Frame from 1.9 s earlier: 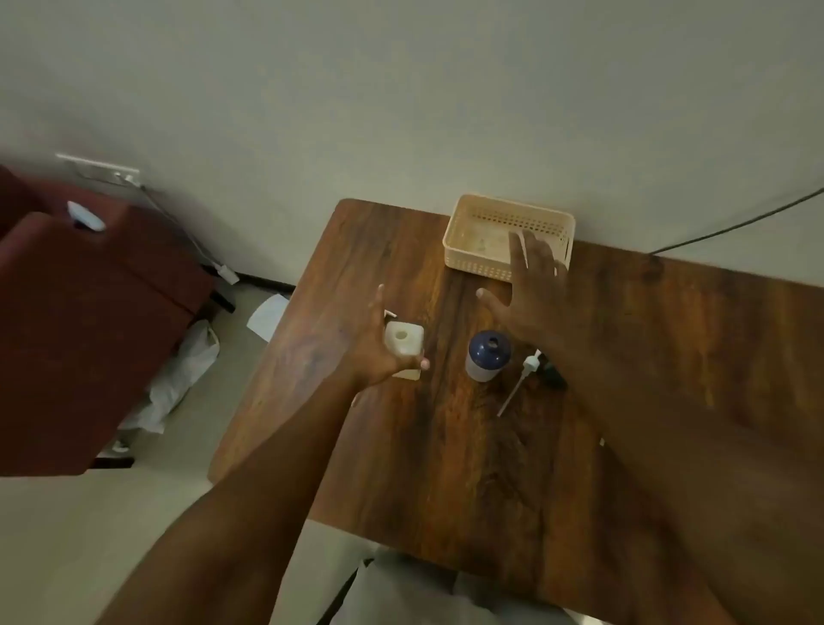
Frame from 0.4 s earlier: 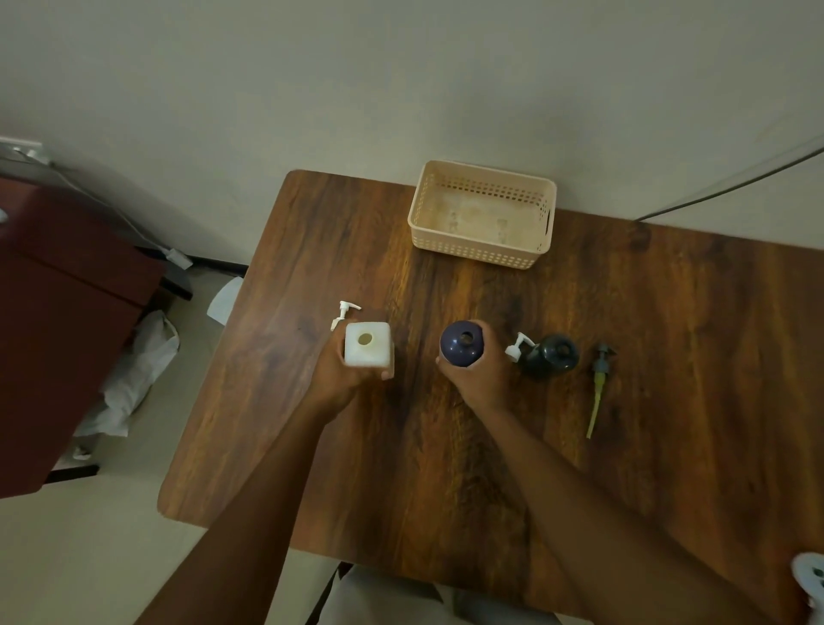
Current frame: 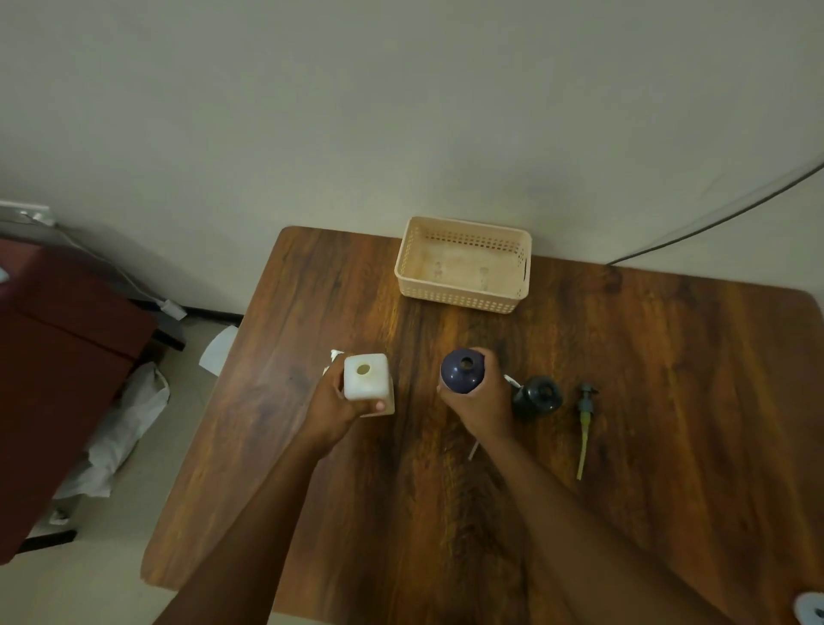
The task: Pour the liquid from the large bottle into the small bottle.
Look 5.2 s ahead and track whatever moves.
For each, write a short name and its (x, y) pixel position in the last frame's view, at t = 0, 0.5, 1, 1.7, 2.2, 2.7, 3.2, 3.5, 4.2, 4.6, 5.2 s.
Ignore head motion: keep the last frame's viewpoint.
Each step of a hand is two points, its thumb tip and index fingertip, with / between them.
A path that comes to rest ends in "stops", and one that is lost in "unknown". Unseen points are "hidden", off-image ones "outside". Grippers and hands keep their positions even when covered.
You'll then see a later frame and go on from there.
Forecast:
large translucent square bottle: (368, 381) (410, 293) (491, 109) outside outside outside outside outside outside outside outside
small blue-topped patterned bottle: (462, 374) (508, 295) (696, 82) outside outside outside outside outside hidden hidden hidden
left hand: (384, 403)/(366, 364) (429, 314)/(406, 261) (511, 100)/(474, 35) outside outside outside outside outside outside outside outside
right hand: (435, 387)/(469, 349) (476, 304)/(515, 259) (588, 102)/(675, 21) outside outside outside outside outside outside outside outside

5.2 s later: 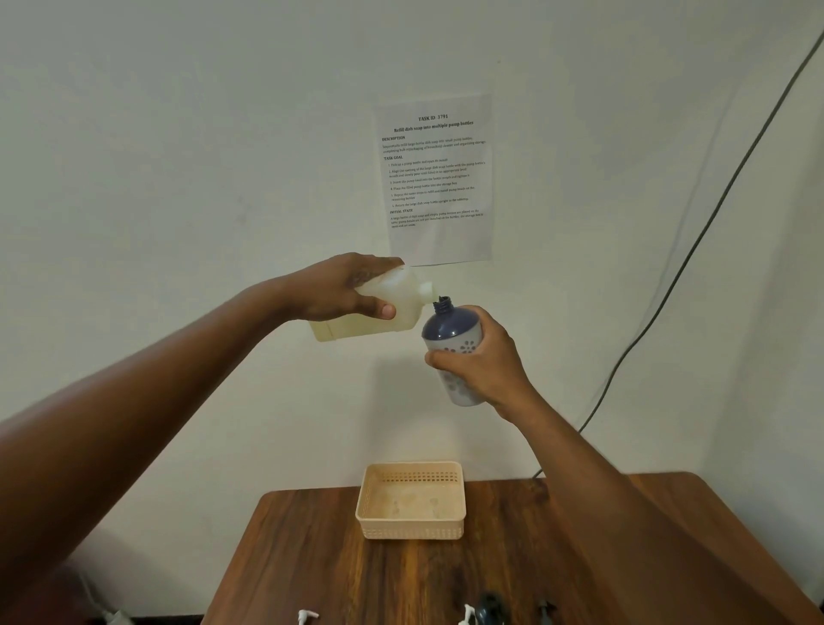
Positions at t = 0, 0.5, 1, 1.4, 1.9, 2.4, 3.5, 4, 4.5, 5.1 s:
large translucent square bottle: (371, 305) (369, 303) (367, 301) (367, 298) (366, 295) (364, 292) (364, 286) (360, 287) stops
left hand: (393, 311)/(403, 268) (392, 309)/(403, 267) (390, 305)/(401, 263) (392, 306)/(402, 262) (392, 302)/(400, 259) (389, 298)/(400, 250) (392, 295)/(404, 256) (384, 294)/(400, 253) stops

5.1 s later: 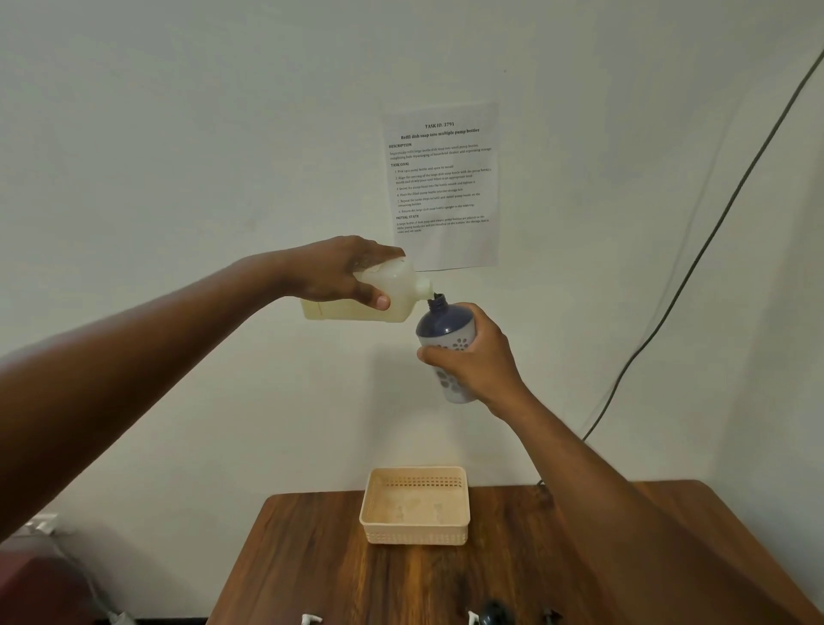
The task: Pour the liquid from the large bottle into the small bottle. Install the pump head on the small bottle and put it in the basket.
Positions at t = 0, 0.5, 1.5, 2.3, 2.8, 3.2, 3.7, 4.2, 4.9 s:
large translucent square bottle: (362, 292) (360, 292) (362, 297) (351, 310) (341, 385) (333, 466) (324, 535) (323, 600) outside
small blue-topped patterned bottle: (449, 348) (448, 348) (441, 344) (422, 324) (411, 382) (392, 442) (376, 510) (369, 548) (377, 556)
left hand: (390, 304)/(402, 259) (388, 303)/(402, 259) (386, 299)/(397, 277) (357, 293)/(364, 275) (338, 385)/(336, 349) (332, 467)/(332, 427) (320, 548)/(322, 506) (318, 623)/(318, 576) outside/(317, 604)
right hand: (420, 351)/(445, 312) (419, 352)/(443, 311) (412, 342)/(438, 308) (388, 318)/(422, 284) (379, 384)/(411, 345) (362, 450)/(390, 407) (342, 523)/(376, 481) (342, 563)/(372, 516) (351, 568)/(383, 521)

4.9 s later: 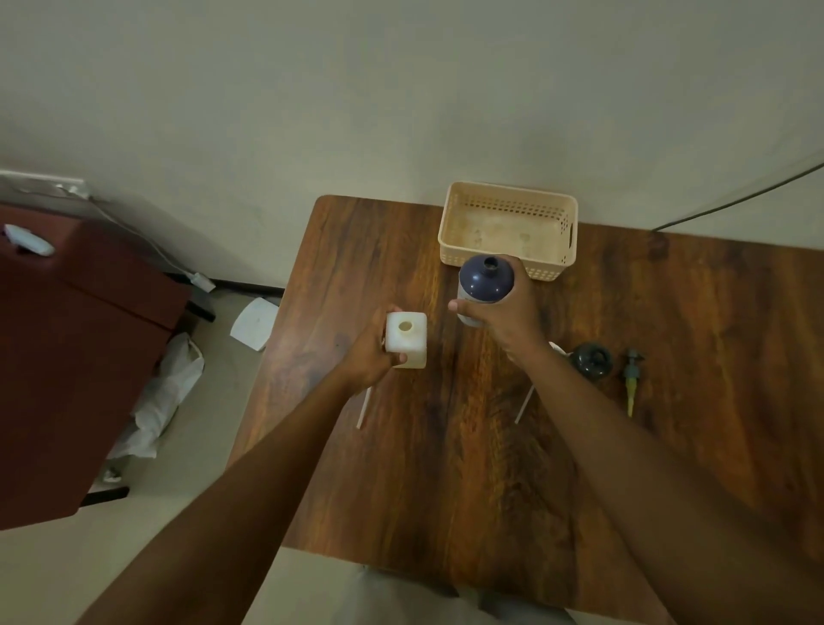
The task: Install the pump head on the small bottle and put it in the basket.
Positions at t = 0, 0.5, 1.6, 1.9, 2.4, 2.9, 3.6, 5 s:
large translucent square bottle: (407, 339) (431, 342) stops
small blue-topped patterned bottle: (483, 291) (557, 287) (695, 326) (682, 318) (649, 251) (698, 133) outside outside
white pump head with tube: (538, 379) (538, 379) (546, 382) (542, 365) (536, 261) outside hidden hidden
left hand: (402, 360)/(400, 319) (470, 328)/(442, 260) (561, 369)/(564, 359) (546, 365)/(545, 347) (536, 272)/(542, 244) (639, 5)/outside unknown
right hand: (451, 299)/(491, 254) (521, 297)/(567, 253) (657, 330)/(706, 294) (644, 323)/(694, 285) (618, 256)/(658, 218) (650, 126)/(725, 55) outside outside

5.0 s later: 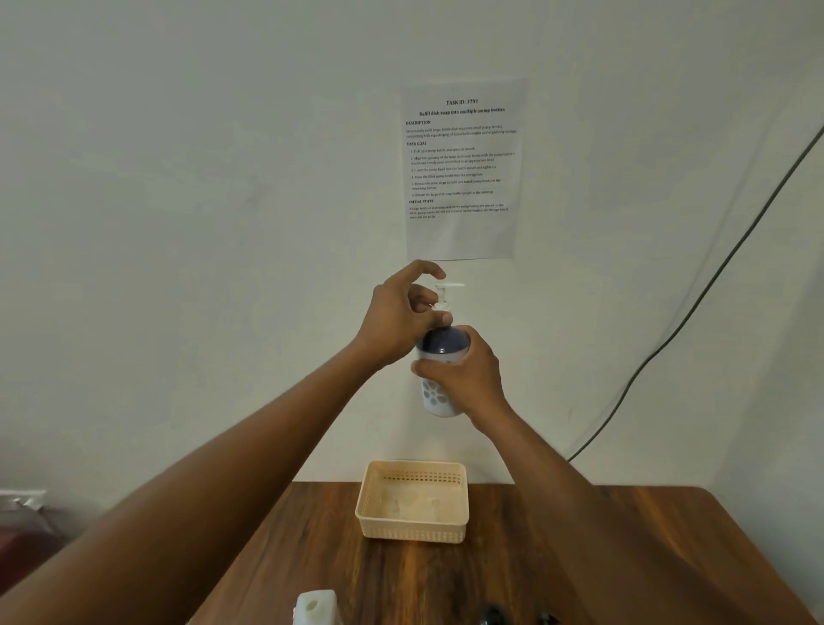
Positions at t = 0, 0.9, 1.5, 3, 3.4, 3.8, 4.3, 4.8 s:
small blue-topped patterned bottle: (443, 369) (454, 362) (462, 357) (461, 365) (454, 364) (431, 359) (407, 380) (389, 409)
white pump head with tube: (443, 305) (453, 300) (464, 294) (460, 297) (452, 298) (425, 298) (406, 343) (392, 382)
left hand: (448, 316)/(443, 281) (463, 313)/(443, 251) (480, 304)/(442, 239) (480, 310)/(467, 321) (475, 309)/(454, 324) (456, 307)/(428, 318) (387, 348)/(372, 323) (364, 403)/(349, 379)
right hand: (414, 359)/(446, 331) (424, 353)/(455, 326) (431, 347)/(463, 318) (434, 359)/(449, 321) (430, 362)/(442, 327) (401, 354)/(433, 326) (392, 390)/(405, 354) (379, 419)/(387, 386)

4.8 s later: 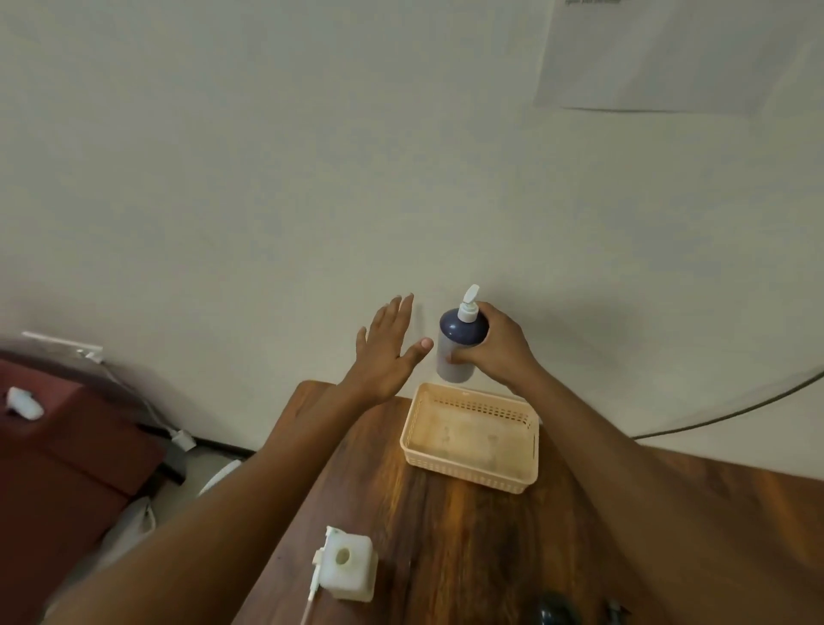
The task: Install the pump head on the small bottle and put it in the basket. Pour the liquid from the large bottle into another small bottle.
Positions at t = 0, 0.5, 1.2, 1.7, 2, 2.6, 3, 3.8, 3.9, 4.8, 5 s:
large translucent square bottle: (348, 567) (348, 567) (348, 567) (348, 567) (348, 567) (348, 567) (348, 567) (352, 566) (359, 566) (437, 568) (439, 567)
small blue-topped patterned bottle: (460, 344) (440, 377) (429, 401) (431, 404) (431, 402) (433, 412) stops
white pump head with tube: (469, 307) (445, 353) (432, 384) (433, 386) stops
left hand: (427, 334)/(408, 295) (413, 372)/(394, 333) (411, 405)/(387, 369) (412, 416)/(388, 378) (409, 415)/(382, 376) (391, 464)/(350, 406) (380, 542)/(316, 481) (378, 593)/(349, 545) (388, 590)/(357, 541) (460, 603)/(437, 539) (459, 602)/(440, 539)
right hand: (445, 357)/(460, 311) (428, 395)/(440, 355) (421, 416)/(435, 378) (423, 421)/(441, 382) (416, 417)/(446, 371) (401, 468)/(437, 389) (409, 518)/(447, 428) (460, 549)/(501, 469) (480, 551)/(525, 473) outside/(561, 579) outside/(556, 595)

